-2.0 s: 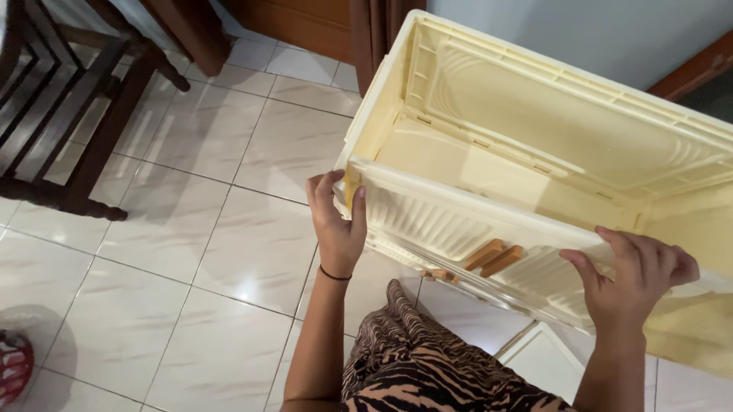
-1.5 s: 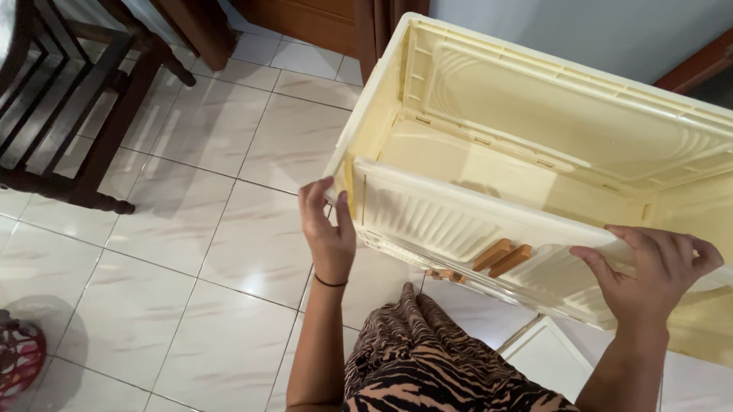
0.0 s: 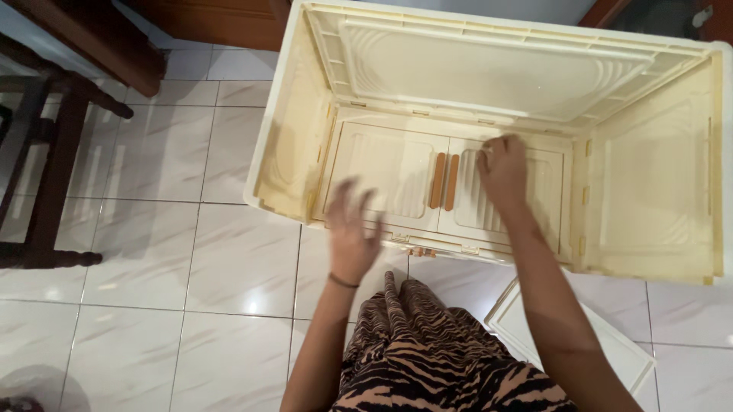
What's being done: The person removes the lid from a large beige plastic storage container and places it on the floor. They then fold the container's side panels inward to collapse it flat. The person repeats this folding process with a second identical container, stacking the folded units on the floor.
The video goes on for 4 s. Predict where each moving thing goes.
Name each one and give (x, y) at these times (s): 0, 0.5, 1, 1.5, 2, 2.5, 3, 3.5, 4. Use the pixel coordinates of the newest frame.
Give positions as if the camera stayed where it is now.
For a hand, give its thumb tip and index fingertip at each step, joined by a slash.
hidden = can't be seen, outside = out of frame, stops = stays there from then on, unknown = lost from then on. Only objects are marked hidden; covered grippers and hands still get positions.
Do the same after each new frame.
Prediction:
left hand: (381, 214)/(370, 190) (456, 236)/(426, 183) (460, 236)/(424, 183) (464, 238)/(432, 188) (456, 232)/(430, 191) (457, 231)/(428, 192) (450, 241)/(424, 192) (452, 232)/(424, 189) (447, 220)/(420, 183)
right hand: (478, 153)/(486, 146) (447, 177)/(456, 182) (445, 178)/(456, 182) (456, 193)/(465, 197) (449, 195)/(457, 198) (446, 186)/(454, 191) (433, 190)/(447, 195) (434, 190)/(446, 200) (456, 207)/(458, 198)

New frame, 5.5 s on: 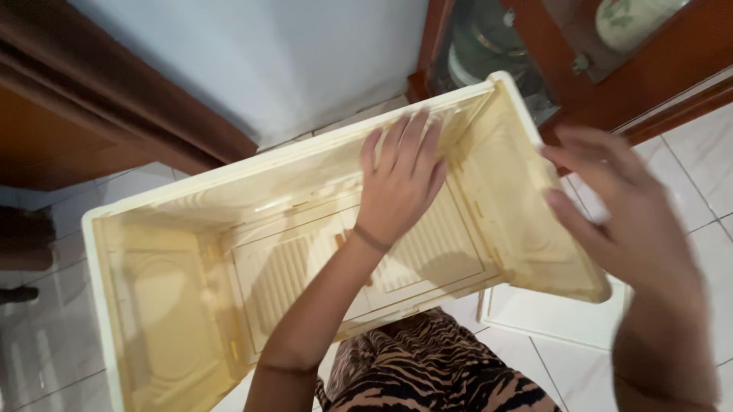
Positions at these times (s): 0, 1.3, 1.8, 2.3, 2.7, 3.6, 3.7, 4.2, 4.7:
beige folding storage container: (338, 240) (315, 312) (301, 309) (321, 303) (326, 302) (336, 320) (337, 320) (344, 289) (354, 277)
left hand: (439, 162)/(430, 128) (164, 310)/(84, 316) (124, 318)/(96, 281) (152, 265)/(149, 243) (153, 262)/(152, 237) (152, 261)/(148, 236) (149, 262)/(143, 236) (174, 301)/(134, 259) (210, 280)/(175, 244)
right hand: (552, 196)/(551, 155) (199, 258)/(159, 232) (136, 260)/(128, 248) (148, 259)/(147, 246) (161, 250)/(158, 238) (182, 312)/(175, 296) (204, 320)/(187, 302) (293, 361)/(254, 335) (290, 377)/(266, 337)

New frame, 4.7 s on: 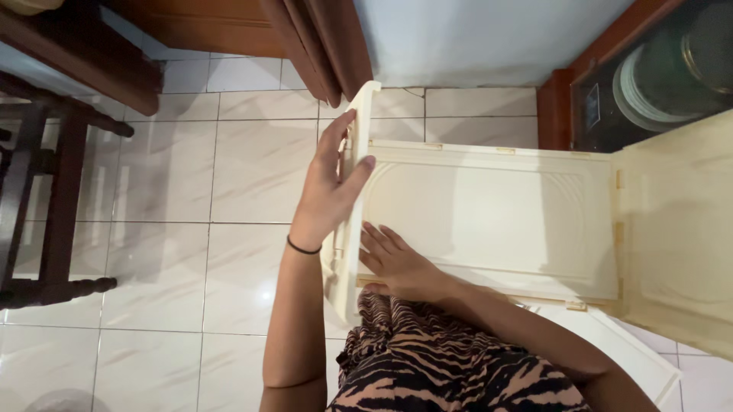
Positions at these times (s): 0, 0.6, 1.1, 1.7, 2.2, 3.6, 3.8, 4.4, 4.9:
beige folding storage container: (487, 223) (461, 220) (464, 215) (451, 213) (456, 212) (430, 212) (418, 203) (390, 200) (422, 157)
beige wheeled storage container stack: hidden hidden hidden hidden hidden (554, 214) (539, 201) hidden hidden
left hand: (371, 160)/(352, 113) (432, 191)/(419, 151) (421, 184)/(405, 155) (336, 193)/(309, 170) (309, 193)/(307, 182) (578, 257)/(565, 195) (553, 242)/(527, 183) (370, 280)/(380, 241) (391, 243)/(406, 188)
right hand: (363, 289)/(354, 244) (675, 282)/(687, 269) (706, 337)/(725, 272) (461, 276)/(458, 235) (545, 249)/(574, 213) (542, 256)/(546, 240) (521, 234)/(521, 218) (521, 150)/(512, 155) (575, 174)/(567, 174)

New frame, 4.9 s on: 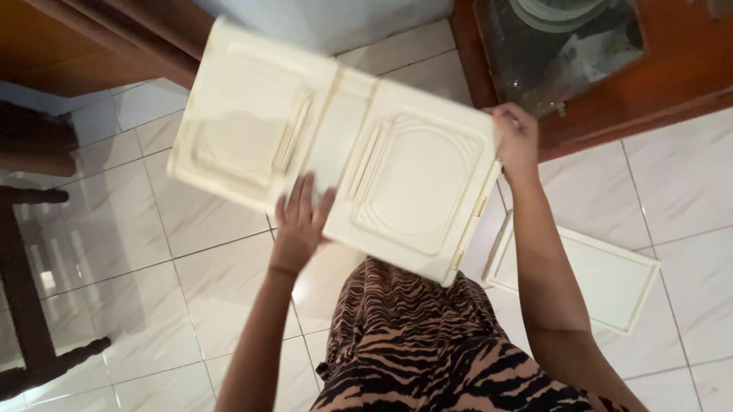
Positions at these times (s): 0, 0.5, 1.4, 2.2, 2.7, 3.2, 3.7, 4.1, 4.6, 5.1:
beige folding storage container: (332, 149) (353, 100) (358, 112) (364, 120) (362, 121) (364, 124) (372, 122) (374, 120) (365, 114) (330, 117)
beige wheeled storage container stack: hidden hidden hidden hidden hidden hidden hidden hidden (330, 196) (342, 206)
left hand: (337, 243)/(328, 186) (323, 191)/(335, 135) (461, 263)/(441, 190) (459, 260)/(453, 198) (461, 260)/(455, 198) (466, 258)/(453, 203) (421, 209)/(408, 179) (359, 173)/(336, 145) (359, 181)/(346, 158) (355, 193)/(340, 167)
right hand: (494, 113)/(487, 116) (522, 131)/(509, 132) (458, 235)/(459, 234) (464, 238)/(463, 229) (468, 245)/(462, 231) (462, 246)/(467, 237) (453, 239)/(505, 218) (435, 243)/(506, 220) (452, 221)/(516, 178) (464, 148)/(489, 71)

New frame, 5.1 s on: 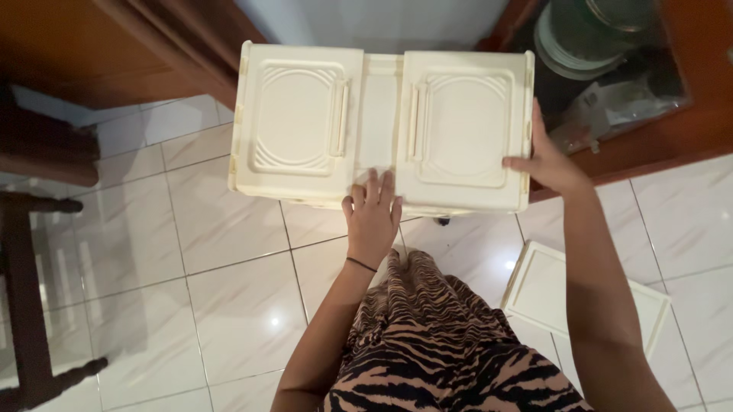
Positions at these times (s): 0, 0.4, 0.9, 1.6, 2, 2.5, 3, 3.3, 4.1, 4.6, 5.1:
beige folding storage container: (381, 126) (372, 118) (375, 114) (396, 109) (393, 108) (391, 110) (393, 110) (393, 110) (386, 115) (389, 115) (384, 125)
beige wheeled storage container stack: (384, 211) (375, 205) (371, 202) hidden hidden (292, 211) (291, 210) (292, 209) hidden hidden hidden
left hand: (399, 198)/(387, 173) (275, 188)/(241, 172) (270, 188)/(241, 177) (357, 269)/(351, 251) (320, 232)/(318, 225) (326, 228)/(319, 216) (322, 232)/(328, 226) (327, 237)/(324, 229) (371, 235)/(305, 224) (361, 236)/(304, 222) (333, 241)/(282, 214)
right hand: (504, 163)/(531, 96) (458, 157)/(460, 126) (404, 187)/(392, 171) (469, 138)/(461, 134) (427, 188)/(417, 179) (337, 256)/(325, 227) (340, 256)/(325, 229) (339, 257)/(323, 229) (427, 176)/(423, 156) (439, 171)/(437, 150) (422, 192)/(426, 188)

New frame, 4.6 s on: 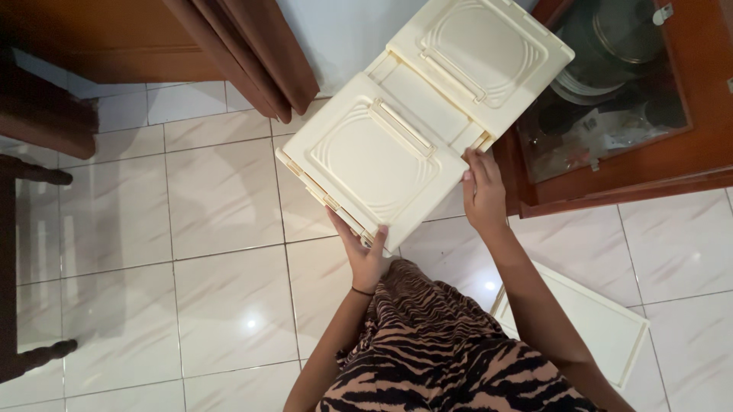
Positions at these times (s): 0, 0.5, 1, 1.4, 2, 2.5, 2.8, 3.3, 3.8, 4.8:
beige folding storage container: (426, 112) (419, 122) (410, 137) (405, 161) (403, 161) (398, 158) (402, 159) (419, 159) (486, 191) (658, 358)
beige wheeled storage container stack: hidden hidden (436, 206) (425, 217) (404, 237) stops
left hand: (384, 228)/(326, 208) (356, 229)/(306, 198) (305, 227)/(277, 184) (280, 223)/(264, 181) (271, 218)/(267, 186) (263, 217)/(262, 186) (268, 219)/(262, 183) (270, 232)/(262, 175) (315, 231)/(322, 166) (548, 256)/(546, 243)
right hand: (468, 171)/(467, 152) (448, 190)/(453, 187) (420, 228)/(422, 215) (403, 255)/(396, 237) (574, 171)/(549, 159) (544, 179)/(542, 151) (549, 179)/(548, 151) (572, 196)/(576, 165) (627, 284)/(645, 247) outside

